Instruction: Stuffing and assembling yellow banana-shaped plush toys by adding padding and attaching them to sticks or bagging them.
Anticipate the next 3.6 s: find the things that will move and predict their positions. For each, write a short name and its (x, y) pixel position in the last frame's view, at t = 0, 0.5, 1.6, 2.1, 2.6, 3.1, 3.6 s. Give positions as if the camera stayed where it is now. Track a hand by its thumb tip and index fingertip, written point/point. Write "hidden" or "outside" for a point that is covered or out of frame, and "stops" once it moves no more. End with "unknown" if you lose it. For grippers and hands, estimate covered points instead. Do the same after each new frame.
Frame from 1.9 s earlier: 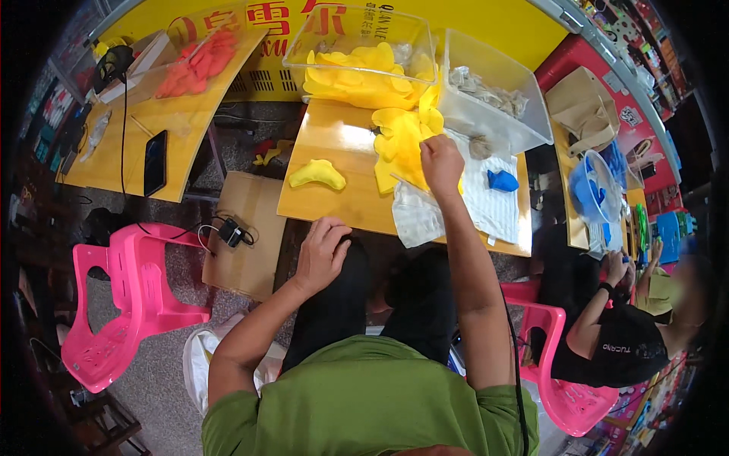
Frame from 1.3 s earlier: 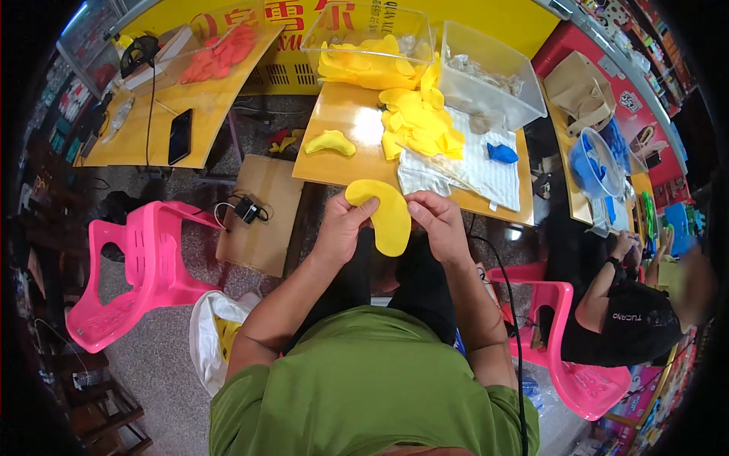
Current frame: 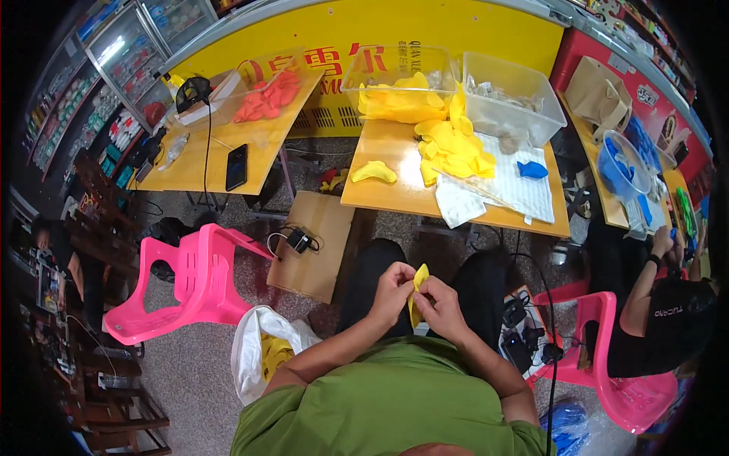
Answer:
left hand: (418, 280)/(415, 279) (412, 286)/(416, 280) (410, 288)/(413, 278) (408, 287)/(419, 285) (403, 278)/(414, 277) (406, 272)/(422, 275) (416, 297)/(412, 276)
right hand: (415, 296)/(422, 294) (415, 296)/(421, 291) (424, 286)/(428, 285) (420, 287)/(424, 287) (417, 294)/(419, 291) (422, 294)/(425, 285) (433, 277)/(437, 271)

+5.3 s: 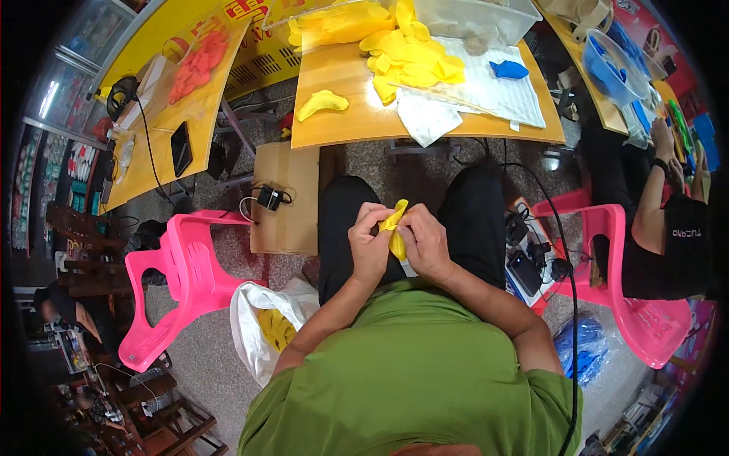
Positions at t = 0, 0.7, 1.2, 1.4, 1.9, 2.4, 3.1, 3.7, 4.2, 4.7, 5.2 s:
yellow banana-shaped fabric shell: (395, 228) (394, 234) (397, 235) (398, 226) (397, 219) (404, 219) (396, 223) (370, 209) (352, 192) (353, 183) (370, 190)
thin wooden stick: (443, 97) (443, 97) (443, 97) (443, 97) (443, 97) (443, 97) (443, 97) (443, 97) (440, 95) (417, 190) (412, 204)
left hand: (388, 227)/(392, 214) (390, 234)/(394, 229) (384, 226)/(396, 225) (385, 223)/(395, 218) (381, 233)/(378, 216) (396, 229)/(392, 220) (384, 202)/(383, 200) (355, 189)/(353, 187) (343, 174)/(334, 166) (340, 167)/(332, 158) (368, 178)/(357, 165)
right hand: (397, 230)/(403, 227) (402, 226)/(406, 224) (399, 231)/(403, 224) (401, 226)/(405, 218) (424, 209)/(423, 215) (421, 205)/(415, 215) (408, 216)/(409, 216) (422, 177)/(422, 175) (462, 102)/(463, 99) (448, 206)/(447, 203) (433, 219)/(431, 217)

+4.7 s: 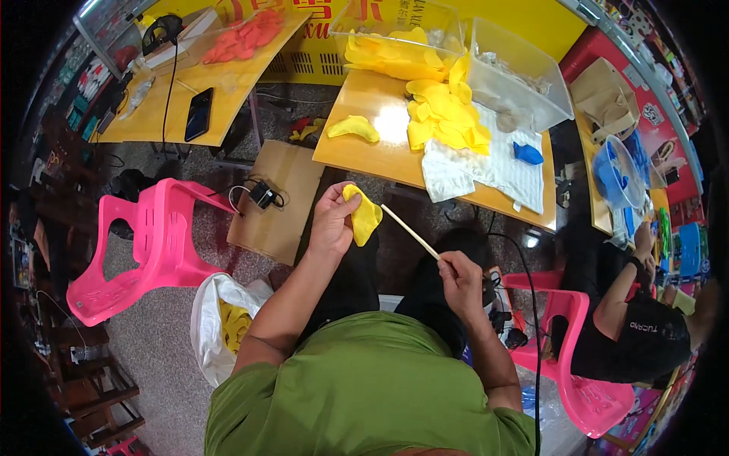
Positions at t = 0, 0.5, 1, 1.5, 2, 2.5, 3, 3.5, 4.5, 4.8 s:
yellow banana-shaped fabric shell: (363, 214) (383, 228) (388, 235) (388, 236) (382, 237) (385, 241) (386, 241) (389, 241) (403, 254) (387, 253)
thin wooden stick: (419, 239) (410, 251) (407, 259) (407, 263) (402, 264) (399, 269) (400, 267) (403, 268) (425, 269) (415, 268)
left hand: (358, 195)/(352, 184) (385, 217)/(378, 201) (383, 213)/(385, 212) (383, 219)/(385, 225) (380, 219)/(383, 222) (372, 222)/(375, 221) (374, 223)/(374, 223) (398, 239)/(397, 235) (415, 301)/(416, 283) (387, 243)/(392, 228)
right hand: (443, 261)/(443, 258) (426, 269)/(425, 267) (417, 276)/(414, 274) (416, 281)/(413, 277) (414, 282)/(409, 281) (404, 289)/(398, 296) (407, 287)/(402, 297) (406, 281)/(402, 285) (428, 280)/(430, 281) (423, 281)/(423, 283)

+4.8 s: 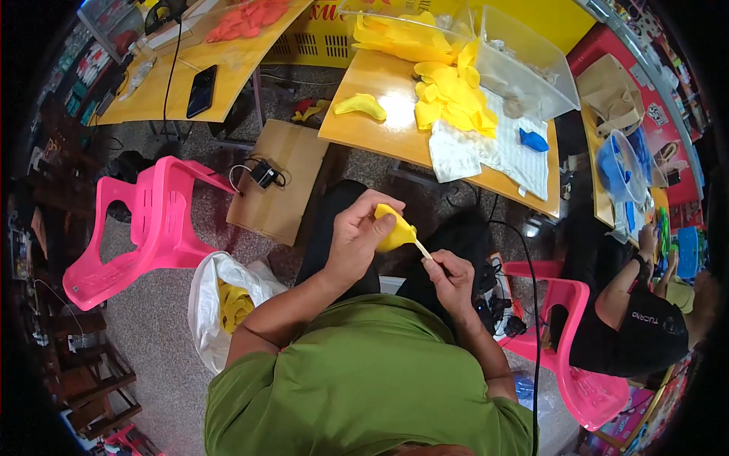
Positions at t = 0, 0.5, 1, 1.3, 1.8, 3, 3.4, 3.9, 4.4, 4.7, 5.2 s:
yellow banana-shaped fabric shell: (394, 229) (395, 232) (396, 235) (393, 233) (394, 243) (395, 235) (398, 230) (393, 232) (417, 216) (435, 199) (402, 130)
thin wooden stick: (420, 247) (408, 257) (411, 257) (411, 254) (409, 265) (408, 261) (414, 256) (411, 257) (432, 249) (439, 235) (474, 166)
left hand: (395, 218)/(399, 204) (386, 211)/(394, 206) (394, 219)/(397, 218) (402, 215)/(401, 214) (414, 232)/(406, 230) (409, 227)/(412, 230) (404, 224)/(397, 212) (394, 217)/(388, 224) (393, 194)/(396, 178) (431, 200)/(439, 184) (399, 105)/(400, 107)
right hand: (427, 261)/(427, 263) (413, 276)/(407, 282) (415, 274)/(409, 283) (413, 270)/(407, 276) (410, 275)/(408, 277) (411, 275)/(407, 281) (415, 271)/(408, 277) (413, 271)/(408, 278) (434, 263)/(426, 271) (442, 250)/(434, 261) (478, 187)/(479, 188)

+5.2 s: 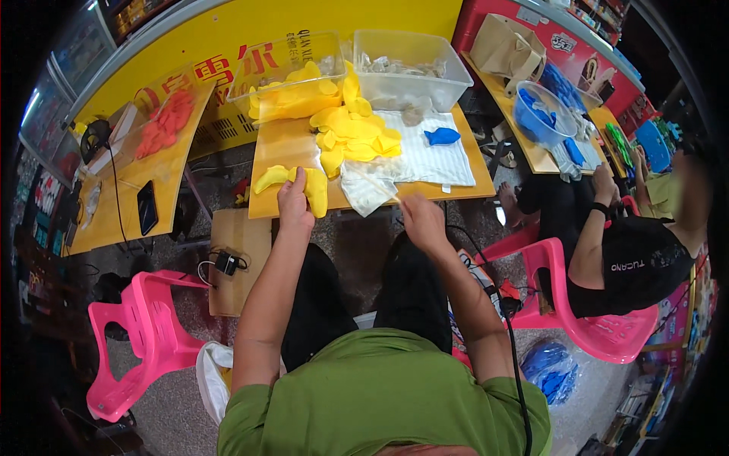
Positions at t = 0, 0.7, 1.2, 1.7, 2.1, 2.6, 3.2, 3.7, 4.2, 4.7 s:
yellow banana-shaped fabric shell: (313, 188) (325, 164) stops
thin wooden stick: (387, 192) (385, 175) stops
small clear plastic bag of filling: (412, 115) (418, 111) (345, 192) (357, 244) (366, 258) (370, 265) (371, 279) (368, 271) (368, 267) (363, 272)
left hand: (303, 168)/(305, 168) (321, 176)/(302, 151) (350, 192)/(353, 185) (326, 249)/(351, 234) (345, 263)/(361, 250) (366, 275)/(362, 257) (366, 283)/(369, 264) (363, 283)/(366, 263) (362, 272)/(364, 262) (364, 273)/(368, 262)
right hand: (400, 207)/(403, 207) (420, 103)/(424, 104) (383, 177)/(381, 167) (366, 252)/(365, 233) (375, 265)/(373, 260) (377, 282)/(383, 263) (380, 281)/(379, 260) (383, 288)/(375, 265) (386, 268)/(383, 256) (388, 274)/(374, 268)

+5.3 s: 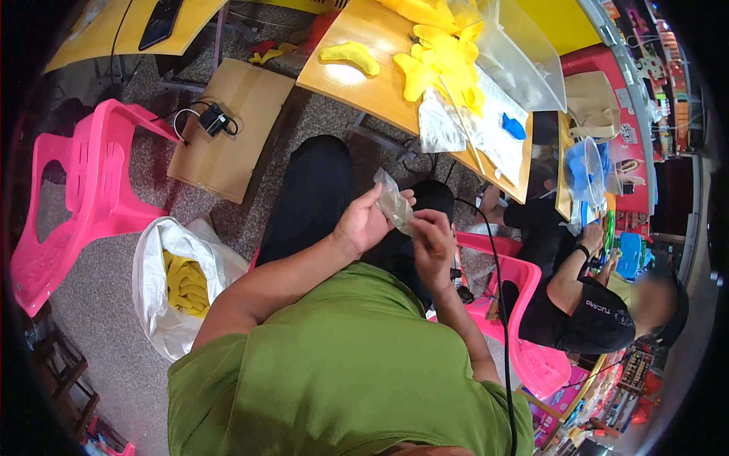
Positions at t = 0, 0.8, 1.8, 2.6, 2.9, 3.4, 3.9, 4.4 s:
yellow banana-shaped fabric shell: (412, 75) (412, 75) (412, 75) (403, 95) (417, 155) (399, 170) (406, 154) (417, 168)
small clear plastic bag of filling: (395, 206) (395, 196) (433, 181) (447, 173) (444, 149) (425, 162) (407, 183) (406, 187)
left hand: (384, 191)/(398, 185) (401, 192)/(415, 171) (404, 64)/(391, 61) (398, 80)/(390, 81) (407, 145)/(403, 143) (389, 162)/(383, 162) (395, 172)/(389, 168) (401, 183)/(399, 177)
right hand: (416, 237)/(411, 223) (388, 214)/(383, 204) (431, 184)/(424, 183) (429, 172)/(436, 164) (423, 147)/(434, 143) (413, 164)/(415, 165) (406, 182)/(398, 176) (406, 186)/(414, 189)

